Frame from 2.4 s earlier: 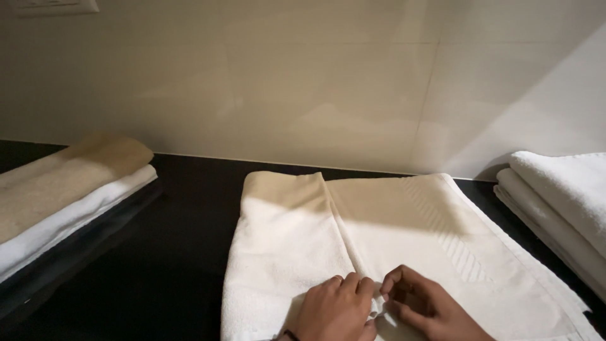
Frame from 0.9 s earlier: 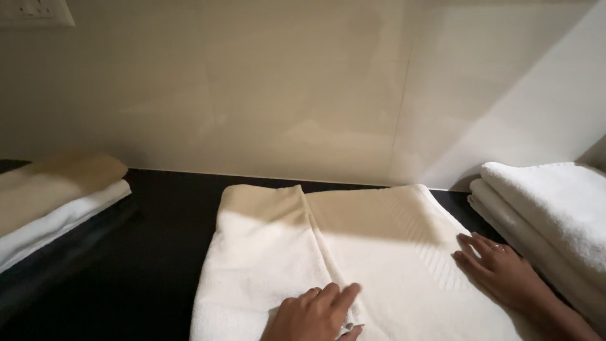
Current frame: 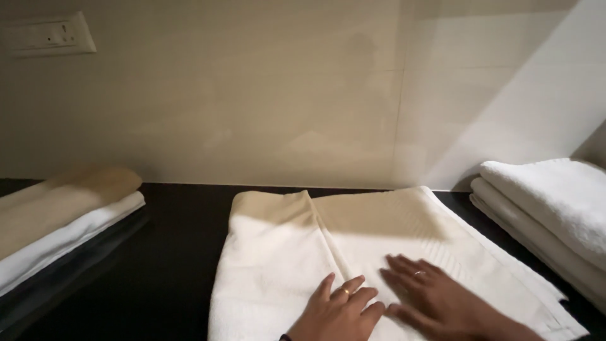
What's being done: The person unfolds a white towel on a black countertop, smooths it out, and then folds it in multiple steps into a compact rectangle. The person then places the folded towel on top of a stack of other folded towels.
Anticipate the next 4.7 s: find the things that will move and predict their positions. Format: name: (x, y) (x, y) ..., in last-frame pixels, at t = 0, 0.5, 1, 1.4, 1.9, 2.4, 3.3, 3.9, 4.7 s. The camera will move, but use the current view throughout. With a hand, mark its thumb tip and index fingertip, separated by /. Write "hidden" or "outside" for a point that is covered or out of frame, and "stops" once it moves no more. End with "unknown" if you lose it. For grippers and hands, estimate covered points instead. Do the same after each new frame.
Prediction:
left hand: (374, 320)/(372, 307) outside/(374, 316) outside/(375, 311) (359, 333)/(367, 315) outside/(367, 303) (368, 335)/(368, 317) (361, 333)/(380, 310) outside/(375, 331) outside/(385, 306)
right hand: (390, 308)/(384, 270) (389, 334)/(377, 286) outside/(370, 288) outside/(377, 292) (423, 321)/(390, 286) (413, 333)/(399, 300) (413, 313)/(402, 298) outside (427, 325)/(418, 297)

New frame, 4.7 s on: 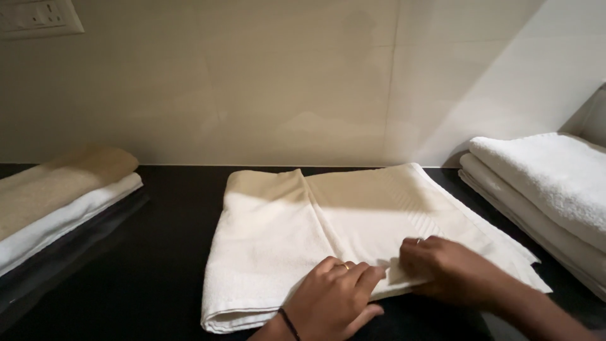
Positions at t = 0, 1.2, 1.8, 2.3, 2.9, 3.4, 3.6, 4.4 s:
white towel: (350, 235) (355, 238) (352, 236) (354, 238) (351, 252) (357, 258) (354, 257) (361, 260)
left hand: (372, 309)/(374, 274) (356, 305)/(383, 283) (367, 312)/(369, 260) (269, 238)/(259, 235) (351, 309)/(327, 325) (253, 253)/(235, 254) (254, 252)/(241, 249) (265, 255)/(263, 253)
right hand: (416, 293)/(407, 266) (504, 226)/(494, 220) (477, 237)/(486, 207) (405, 302)/(410, 251) (474, 238)/(453, 213) (461, 244)/(477, 254) (454, 289)/(471, 285) (483, 303)/(494, 302)

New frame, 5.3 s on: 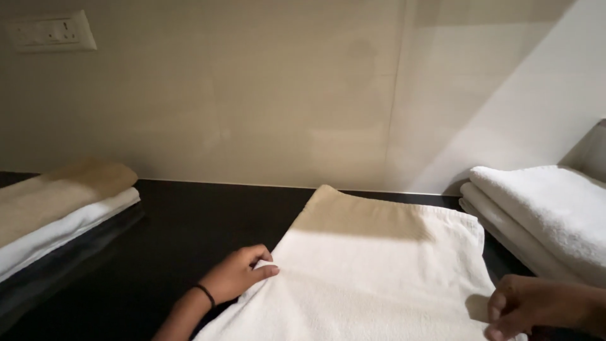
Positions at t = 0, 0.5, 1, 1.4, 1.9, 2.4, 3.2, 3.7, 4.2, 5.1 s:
white towel: (371, 277) (373, 276) (373, 278) (374, 278) (372, 280) (373, 288) (371, 283) (373, 283) (389, 284) (379, 269)
left hand: (278, 270)/(269, 269) (260, 279)/(258, 285) (262, 286)/(243, 301) (242, 265)/(246, 269) (284, 271)/(274, 271) (274, 282)/(268, 292) (290, 269)/(282, 269) (317, 298)/(319, 290) (317, 297)/(307, 322) (291, 246)/(280, 259)
right hand: (486, 331)/(504, 332) (495, 333)/(519, 329) (503, 329)/(504, 322) (491, 311)/(506, 317) (442, 321)/(452, 316) (465, 319)/(471, 308) (434, 321)/(441, 316) unknown

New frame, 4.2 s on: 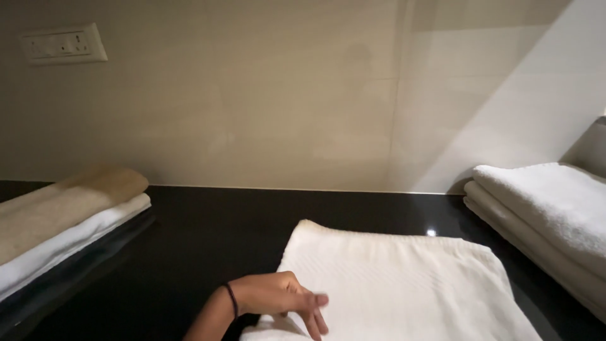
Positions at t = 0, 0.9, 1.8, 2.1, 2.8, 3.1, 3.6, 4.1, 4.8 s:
white towel: (393, 289) (383, 274) (389, 251) (388, 251) (374, 251) (374, 254) (372, 254) (378, 257) (377, 259)
left hand: (322, 302)/(312, 327) (296, 251)/(285, 264) (332, 272)/(318, 252) (352, 306)/(357, 280) outside/(428, 314) (311, 278)/(317, 244) (333, 286)/(332, 275) (342, 285)/(349, 265) (304, 285)/(319, 267)

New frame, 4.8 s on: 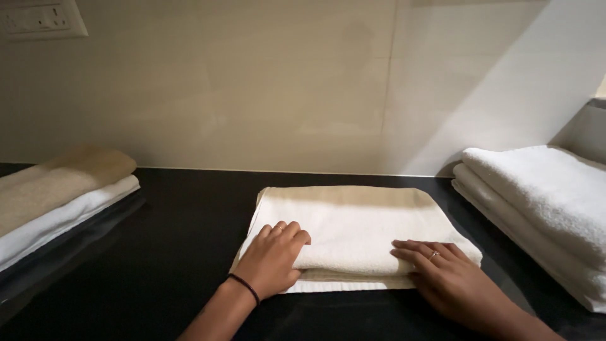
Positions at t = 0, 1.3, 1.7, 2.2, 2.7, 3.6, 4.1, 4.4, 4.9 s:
left hand: (286, 264)/(301, 246) (318, 272)/(303, 249) (318, 279)/(303, 243) (320, 281)/(323, 250) (270, 264)/(280, 239) (315, 291)/(309, 273) (361, 307)/(371, 292) (356, 309)/(364, 296) (361, 306)/(364, 292)
right hand: (415, 281)/(392, 248) (414, 276)/(401, 249) (416, 269)/(404, 245) (422, 275)/(410, 250) (442, 267)/(430, 238) (416, 275)/(413, 231) (400, 292)/(387, 265) (384, 305)/(375, 278) (394, 319)/(373, 281)

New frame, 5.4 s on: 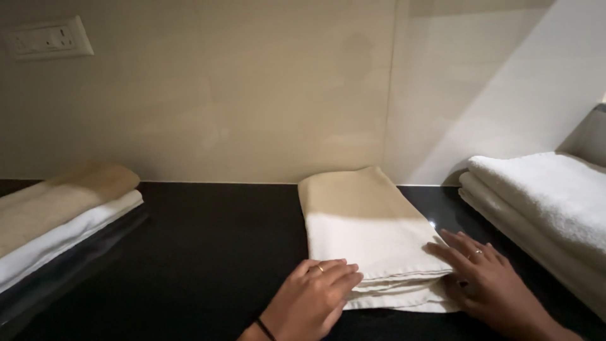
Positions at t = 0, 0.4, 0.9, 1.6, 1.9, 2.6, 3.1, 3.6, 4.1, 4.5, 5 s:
white towel: (369, 239) (369, 237) (372, 238) (368, 238) (357, 240) (355, 242) (354, 243) (353, 242) (356, 240) (357, 240) (353, 243)
left hand: (339, 301)/(354, 278) (344, 299)/(344, 278) (341, 297)/(343, 267) (324, 281)/(324, 263) (311, 266)/(329, 259) (337, 291)/(348, 280) (315, 281)/(302, 270) (322, 287)/(321, 275) (342, 297)/(337, 260) (336, 292)/(333, 266) (345, 313)/(333, 310)
right hand: (440, 287)/(423, 242) (413, 302)/(404, 256) (410, 318)/(391, 293) (414, 314)/(396, 296) (415, 314)/(404, 302) (418, 296)/(417, 276) (418, 299)/(408, 270) (415, 289)/(420, 265) (422, 283)/(432, 258) (423, 283)/(428, 259) (415, 291)/(423, 258)

